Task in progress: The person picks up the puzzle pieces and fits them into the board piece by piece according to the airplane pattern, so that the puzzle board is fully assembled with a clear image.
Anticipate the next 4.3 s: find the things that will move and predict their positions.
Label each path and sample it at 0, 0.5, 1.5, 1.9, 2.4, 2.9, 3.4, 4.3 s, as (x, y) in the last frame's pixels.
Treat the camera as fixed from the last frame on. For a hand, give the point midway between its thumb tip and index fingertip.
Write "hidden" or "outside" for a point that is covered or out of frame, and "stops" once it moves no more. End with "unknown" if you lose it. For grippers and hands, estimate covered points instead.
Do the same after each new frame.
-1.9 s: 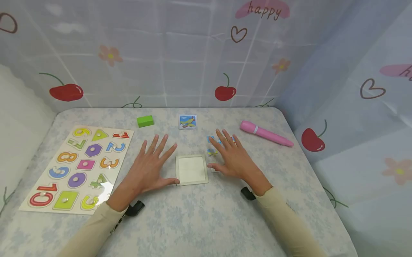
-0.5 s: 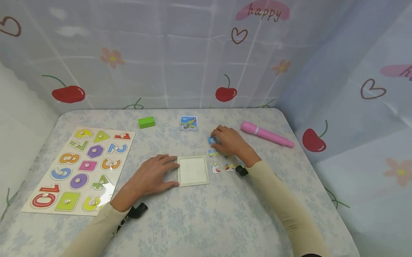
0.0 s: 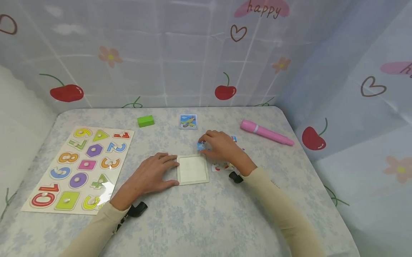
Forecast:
blue sky corner puzzle piece: (202, 146) (190, 156) (182, 162) stops
blue sky edge puzzle piece: hidden (222, 140) (222, 140) (222, 140) (223, 140) (223, 140) (223, 140) (207, 147)
right hand: (202, 148) (192, 159) (185, 165) (185, 164) (205, 150) (223, 140) (225, 141) (210, 149)

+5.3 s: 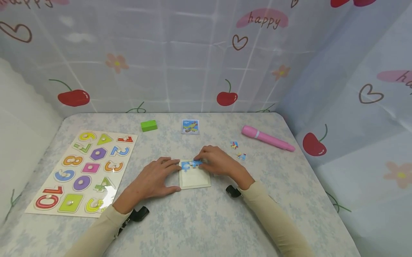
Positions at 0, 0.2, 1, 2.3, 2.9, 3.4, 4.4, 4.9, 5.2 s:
airplane tail corner puzzle piece: (234, 145) (234, 145) (234, 145) hidden (235, 144) (233, 146) (216, 153) (211, 156) (207, 160)
right hand: (199, 164) (198, 165) (196, 167) (228, 148) (235, 146) (234, 146) (216, 155) (210, 159) (207, 162)

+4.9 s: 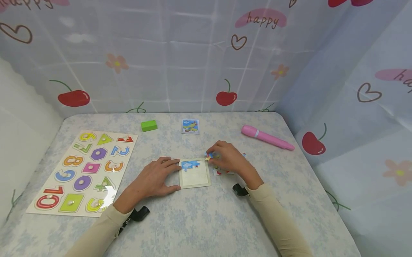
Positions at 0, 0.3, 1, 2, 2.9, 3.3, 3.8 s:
airplane tail corner puzzle piece: (211, 156) (206, 160) (203, 164) stops
right hand: (210, 158) (207, 161) (203, 165) (203, 166) (216, 157) (216, 158) (211, 159)

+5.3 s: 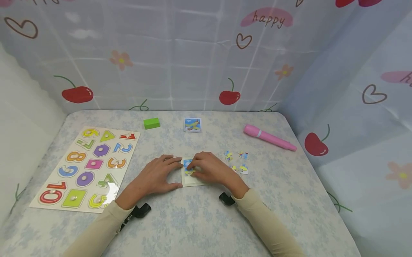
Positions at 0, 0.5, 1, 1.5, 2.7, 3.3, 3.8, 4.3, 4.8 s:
yellow airplane body puzzle piece: (229, 155) (229, 155) (229, 155) hidden (230, 156) (230, 156) (225, 156) (215, 161) (203, 169)
right hand: (191, 173) (191, 173) (192, 172) (203, 164) (229, 157) (228, 158) (224, 159) (214, 164) (202, 171)

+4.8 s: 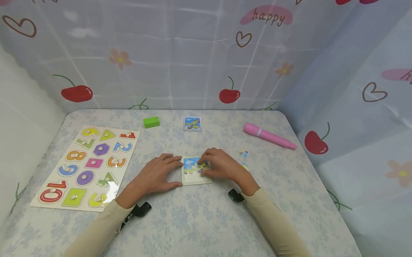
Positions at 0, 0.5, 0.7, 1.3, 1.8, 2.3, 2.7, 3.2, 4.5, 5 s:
light blue and orange puzzle piece: (244, 153) (244, 153) (244, 153) (244, 153) (244, 153) (244, 154) (244, 154) (245, 154) (242, 154) (231, 157)
right hand: (202, 170) (197, 172) (196, 172) (197, 174) (204, 165) (220, 159) (232, 154) (240, 153) (244, 155) (232, 157)

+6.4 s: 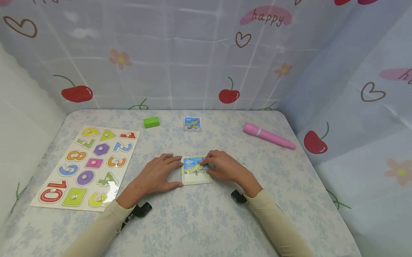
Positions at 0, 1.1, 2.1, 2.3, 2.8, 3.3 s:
white and red puzzle piece: hidden (219, 168) (215, 168) (213, 168) (199, 173) (191, 178)
right hand: (205, 169) (218, 168) (216, 168) (213, 168) (200, 172) (192, 177)

